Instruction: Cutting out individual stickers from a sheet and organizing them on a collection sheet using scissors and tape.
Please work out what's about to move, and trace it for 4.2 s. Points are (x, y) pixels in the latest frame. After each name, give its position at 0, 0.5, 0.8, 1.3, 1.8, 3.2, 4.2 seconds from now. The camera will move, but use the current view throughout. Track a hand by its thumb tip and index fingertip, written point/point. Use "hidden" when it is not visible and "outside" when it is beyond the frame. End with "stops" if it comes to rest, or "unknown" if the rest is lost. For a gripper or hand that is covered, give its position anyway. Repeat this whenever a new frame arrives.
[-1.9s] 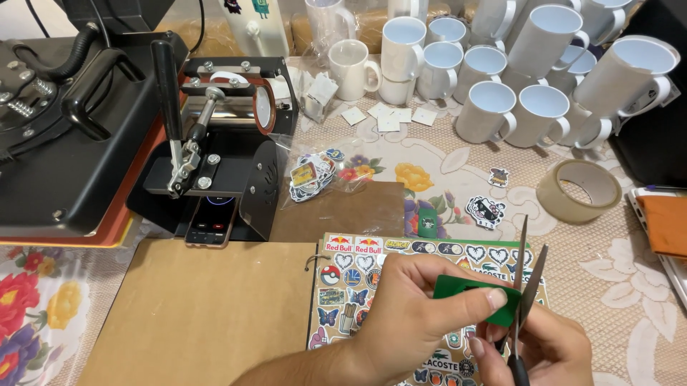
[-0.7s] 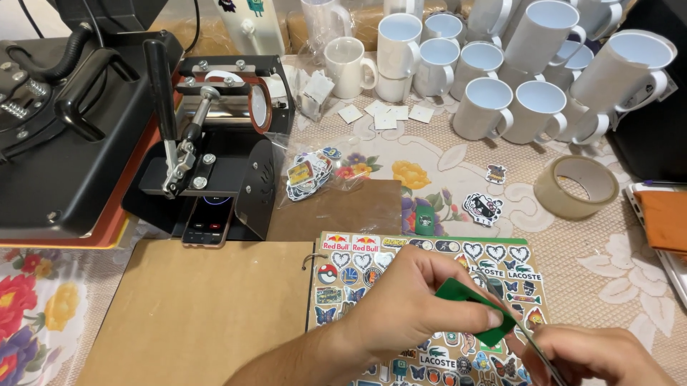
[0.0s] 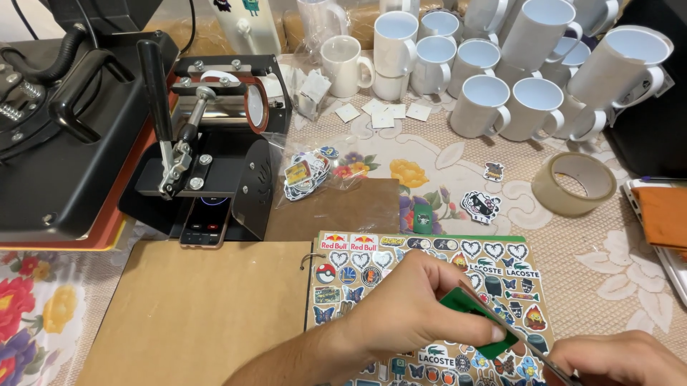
black-handled scissors: (534, 352) (589, 326) (572, 275) (568, 275) (591, 283) (552, 291) hidden
green rectangular sticker: (479, 322) (486, 313) (494, 284) (467, 265) (410, 209) (446, 196) (446, 196)
left hand: (500, 337)/(494, 325) (508, 323)/(505, 313) (512, 303)/(510, 280) (462, 289)/(461, 277) (396, 224)/(400, 217) (503, 270)/(496, 258) (192, 324)/(194, 294)
right hand: (545, 385)/outside (546, 360)/(572, 354) (513, 298)/(539, 294) (520, 293)/(531, 249) (567, 309)/(585, 275) (519, 312)/(523, 279) unknown

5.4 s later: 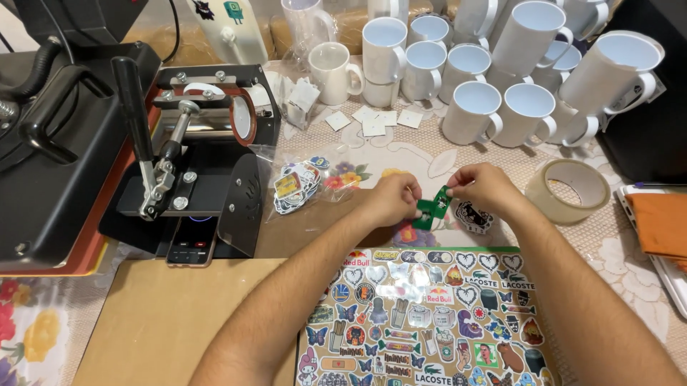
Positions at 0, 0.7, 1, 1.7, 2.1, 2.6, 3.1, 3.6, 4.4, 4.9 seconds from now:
green rectangular sticker: (441, 202) (463, 177) (472, 180) stops
stack of black-and-white stickers: (473, 217) (473, 217) (473, 217) (474, 214) (429, 264) (413, 267) (414, 267) (418, 267) (409, 264) (404, 266)
small cartoon sticker: hidden (487, 179) (485, 182) (481, 191) stops
left hand: (417, 216)/(418, 201) (452, 180)/(463, 171) (464, 181)/(461, 165) (422, 216)/(419, 198) (426, 276)/(437, 244) (417, 274)/(422, 254) (417, 274)/(420, 255) (423, 279)/(418, 259) (418, 276)/(413, 253) (410, 267)/(412, 247)
right hand: (449, 196)/(449, 189) (495, 170)/(491, 156) (485, 176)/(478, 158) (470, 222)/(474, 206) (440, 270)/(443, 256) (454, 306)/(457, 301) (469, 318)/(477, 322) (441, 270)/(440, 262) (472, 318)/(478, 313) (458, 315)/(461, 311)

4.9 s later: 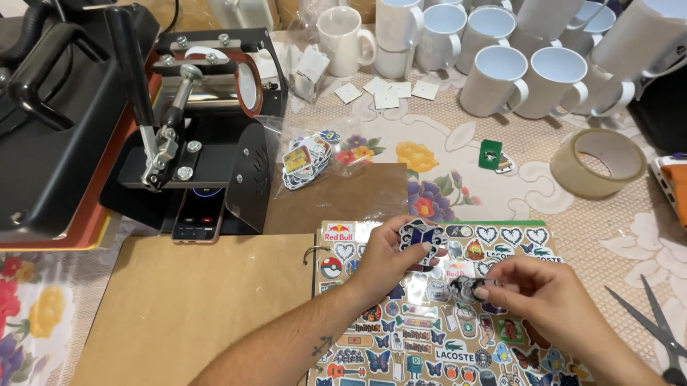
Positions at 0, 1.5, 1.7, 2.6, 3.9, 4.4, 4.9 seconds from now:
stack of black-and-white stickers: (423, 242) (472, 286) (474, 293) (442, 275) (461, 289) stops
dark green character sticker: hidden (416, 233) (419, 234) hidden (490, 164) stops
left hand: (430, 244)/(431, 223) (424, 236)/(425, 224) (421, 237)/(426, 217) (432, 262)/(438, 270) (437, 249)/(444, 242) (441, 252)/(451, 245) (427, 223)/(433, 216)
right hand: (480, 293)/(483, 289) (495, 319)/(500, 313) (501, 314)/(513, 327) (466, 273)/(449, 253) (359, 173)/(355, 153) unknown

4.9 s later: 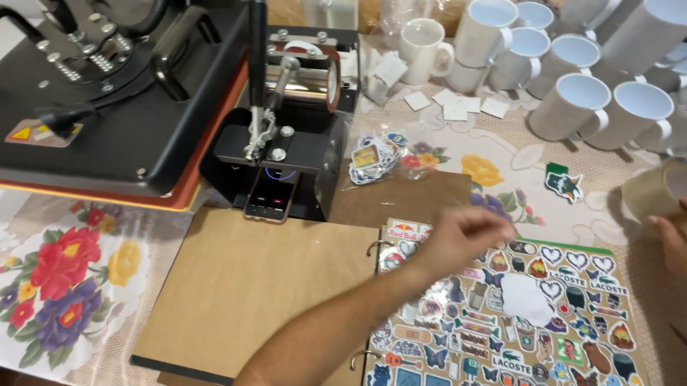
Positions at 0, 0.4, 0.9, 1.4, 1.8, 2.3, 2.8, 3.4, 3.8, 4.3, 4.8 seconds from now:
roll of clear tape: (657, 195) (598, 208) (569, 278) (568, 250) (554, 242) (543, 241) (497, 279) (495, 294) (506, 302) (522, 310) (524, 324)
left hand: (509, 233)/(514, 227) (476, 181)/(491, 175) (486, 193)/(531, 189) (510, 231)/(524, 196) (511, 223)/(519, 204) (506, 213)/(506, 209) (508, 230)/(510, 233) (528, 265)/(526, 266) (543, 280)/(540, 276) (537, 328)/(573, 288) (557, 309)/(548, 304)
right hand: (653, 210)/(672, 190) (590, 272)/(601, 238) (608, 343)/(571, 318) (581, 323)/(589, 291) (565, 311)/(576, 285) (558, 308)/(557, 282) (478, 320)/(494, 313) (486, 321)/(497, 294) (559, 292)/(573, 290) (592, 325)/(598, 324) (607, 334)/(616, 334)

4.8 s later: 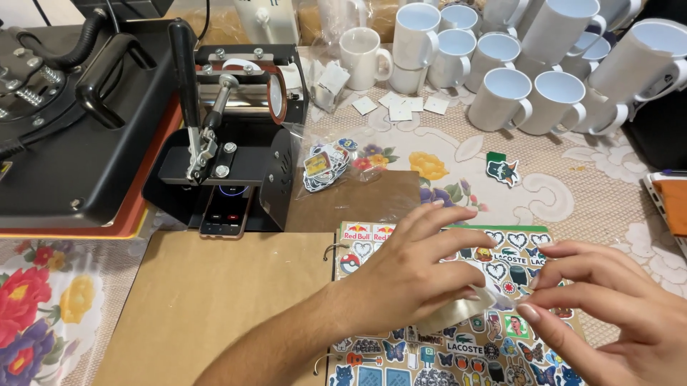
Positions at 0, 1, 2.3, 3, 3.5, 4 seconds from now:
black-handled scissors: hidden hidden hidden hidden (543, 287) (509, 257)
roll of clear tape: (449, 309) hidden (442, 293) (432, 286) stops
left hand: (478, 290)/(473, 287) (476, 260)/(472, 267) (429, 279)/(449, 266) (451, 256)/(443, 254) (454, 258)/(445, 248) (451, 256)/(445, 248)
right hand: (524, 308)/(532, 306) (588, 253)/(592, 260) unknown

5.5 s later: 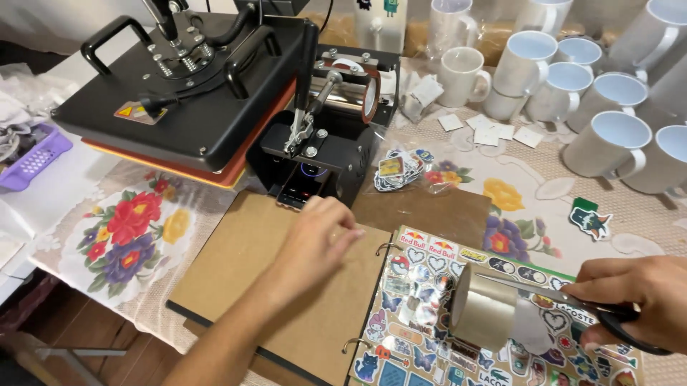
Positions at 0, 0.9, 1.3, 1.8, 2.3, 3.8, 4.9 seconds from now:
black-handled scissors: (564, 299) (568, 303) (568, 302) (567, 291) (587, 307) (514, 302) (585, 288)
roll of clear tape: (484, 307) (484, 307) (490, 315) (487, 316) (483, 310) (481, 304) (478, 286)
left hand: (363, 232)/(354, 236) (341, 190)/(311, 165) (496, 307)/(501, 254) (502, 285)/(510, 278) (509, 273)/(501, 271) (528, 270)/(528, 266) (525, 260)/(514, 254)
right hand: (584, 341)/(565, 294) (587, 341)/(566, 294) (585, 330)/(571, 292) (623, 292)/(586, 269) (592, 352)/(589, 306) (475, 294)/(501, 287) (589, 346)/(578, 290)

